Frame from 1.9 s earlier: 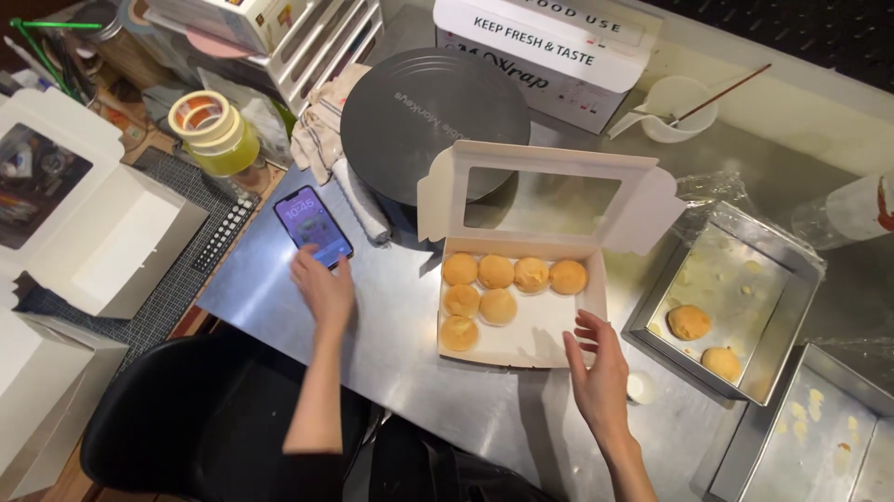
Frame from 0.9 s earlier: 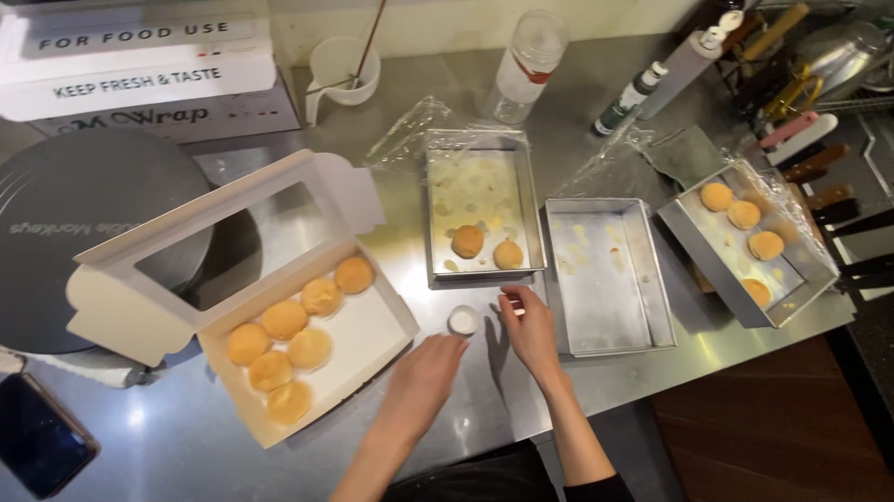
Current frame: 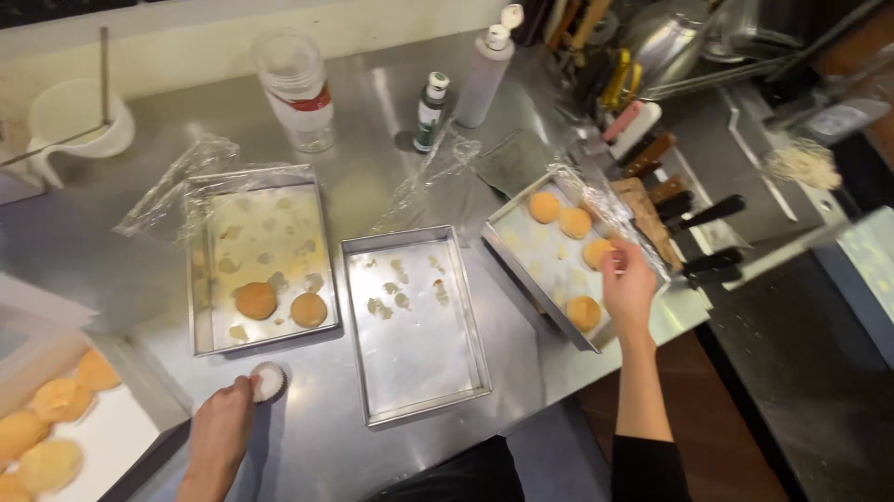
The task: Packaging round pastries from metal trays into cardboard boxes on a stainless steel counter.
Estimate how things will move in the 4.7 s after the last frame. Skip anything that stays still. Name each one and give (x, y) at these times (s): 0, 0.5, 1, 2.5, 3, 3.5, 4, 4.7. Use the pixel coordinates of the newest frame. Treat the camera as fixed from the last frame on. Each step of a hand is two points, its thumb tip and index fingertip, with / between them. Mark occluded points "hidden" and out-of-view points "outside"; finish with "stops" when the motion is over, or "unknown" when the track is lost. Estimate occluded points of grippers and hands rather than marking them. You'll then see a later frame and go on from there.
round golden pastry: (256, 300) (256, 300) (252, 312) outside outside outside outside outside
white paper liner: (267, 379) (273, 379) (246, 406) outside hidden hidden hidden hidden
left hand: (258, 387)/(243, 401) (253, 401)/(255, 399) (226, 418)/(224, 405) outside outside outside outside (270, 372)/(260, 370)
right hand: (606, 255)/(608, 245) (295, 311)/(288, 288) (258, 309)/(243, 298) outside/(32, 493) outside/(67, 483) outside/(84, 482) outside/(36, 501) (607, 258)/(610, 253)

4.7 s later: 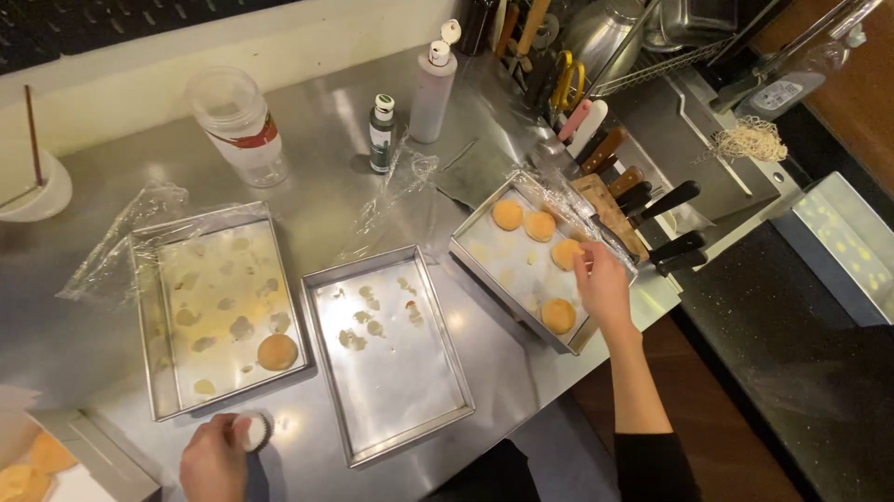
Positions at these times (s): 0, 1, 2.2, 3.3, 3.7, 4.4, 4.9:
round golden pastry: (557, 315) (557, 315) (560, 313) outside outside (69, 501) outside
round golden pastry: (507, 215) (503, 211) (581, 276) stops
white paper liner: (251, 431) (244, 428) (253, 450) outside outside hidden hidden
left hand: (245, 418)/(234, 418) (223, 430)/(216, 422) (239, 446)/(245, 427) outside outside outside outside
right hand: (575, 257)/(578, 251) (498, 225)/(510, 197) (577, 322)/(556, 297) outside outside outside outside

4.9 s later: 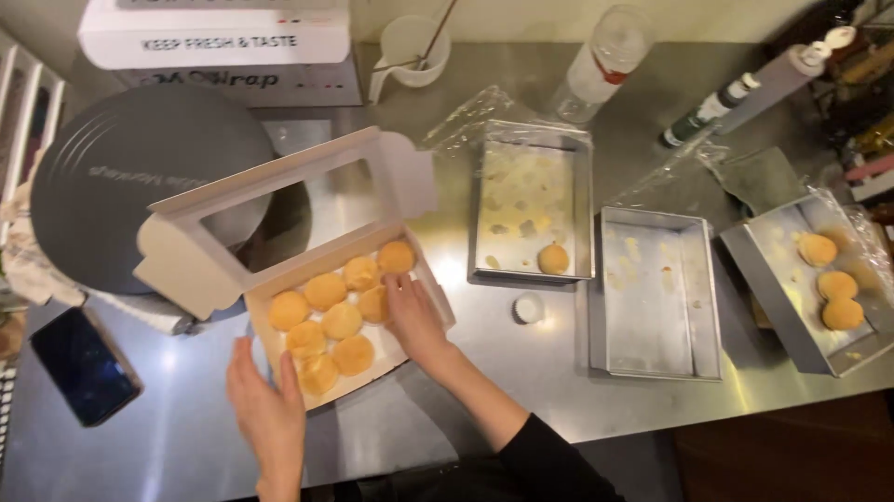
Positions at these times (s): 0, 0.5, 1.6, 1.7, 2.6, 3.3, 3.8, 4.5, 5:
round golden pastry: (553, 259) (553, 259) (553, 259) (553, 259) (553, 259) (553, 259) (567, 262) (727, 298) (834, 322)
round golden pastry: (841, 314) (841, 314) (849, 297) (848, 279) (574, 249) (672, 252) (552, 256) (562, 228) (851, 327)
left hand: (285, 358)/(254, 339) (531, 302)/(521, 289) (520, 304)/(512, 300) (528, 304)/(522, 304) (521, 311)/(506, 308) outside (537, 272)/(522, 237) (563, 240)/(533, 220) (846, 341)/(836, 308)
right hand: (400, 316)/(389, 290) (792, 344)/(786, 339) (834, 298)/(860, 287) (825, 284)/(849, 267) (545, 253)/(542, 223) (846, 325)/(857, 287) (620, 264)/(615, 244) (563, 246)/(561, 233) (836, 337)/(860, 320)

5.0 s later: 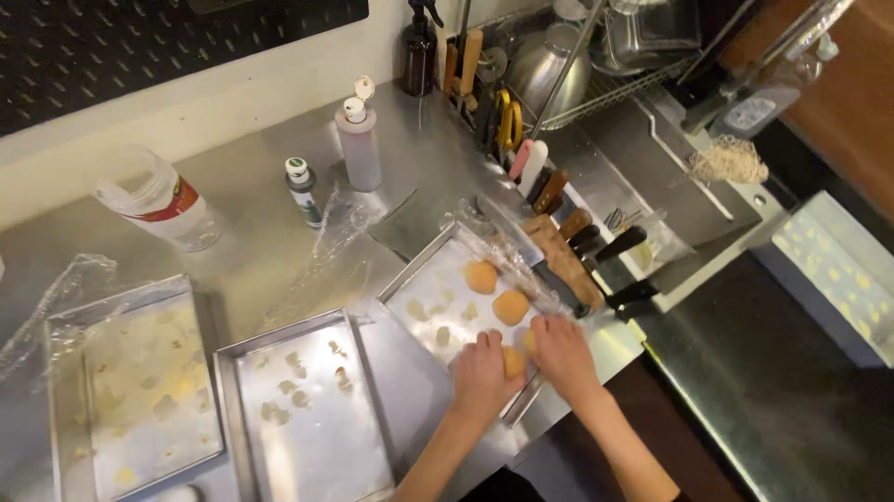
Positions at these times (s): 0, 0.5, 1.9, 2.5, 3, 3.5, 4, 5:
clear plastic wrap: (503, 258) (510, 232) (483, 323) (468, 331) (476, 323) (487, 312) stops
clear plastic wrap: (328, 251) (328, 251) (328, 251) (328, 251) (328, 251) (335, 244) (232, 269) (46, 277)
clear plastic wrap: (63, 307) (63, 307) (63, 307) (63, 307) (63, 307) (63, 307) (63, 307) (68, 269)
left hand: (519, 375)/(497, 345) (467, 196)/(453, 200) (388, 271)/(382, 297) (368, 275)/(365, 286) (379, 279)/(377, 279) (324, 289)/(284, 264) (232, 311)/(231, 306) (2, 296)/(10, 290)
right hand: (534, 357)/(540, 335) (550, 252)/(544, 248) (517, 412)/(486, 427) (516, 437)/(513, 454) (528, 415)/(528, 405) (612, 335)/(605, 320) (367, 391)/(351, 362) (225, 399)/(207, 355)

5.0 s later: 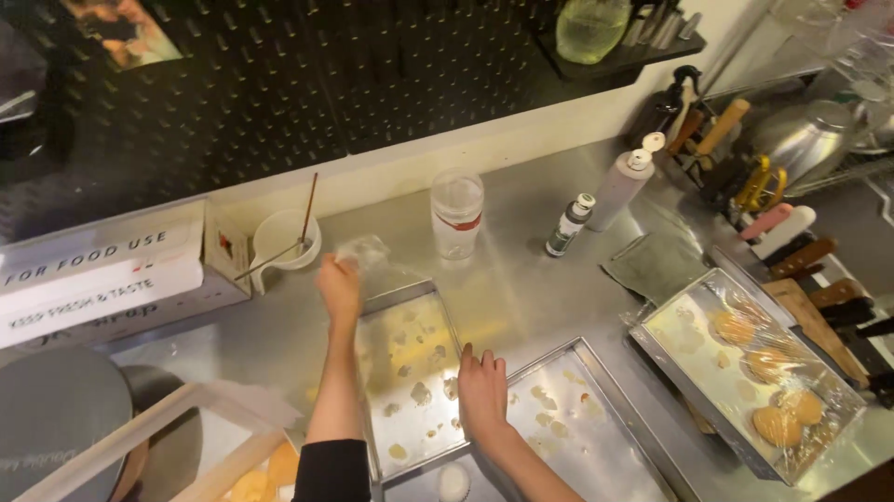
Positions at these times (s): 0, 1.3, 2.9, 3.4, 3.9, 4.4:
metal baking tray: (408, 376) hidden hidden hidden outside outside
metal baking tray: (587, 432) hidden (850, 404) outside outside outside
clear plastic wrap: (356, 255) outside hidden hidden hidden hidden
clear plastic wrap: (363, 252) outside hidden hidden hidden hidden
left hand: (339, 263)/(341, 260) outside unknown
right hand: (477, 387)/(472, 344) outside outside outside outside outside

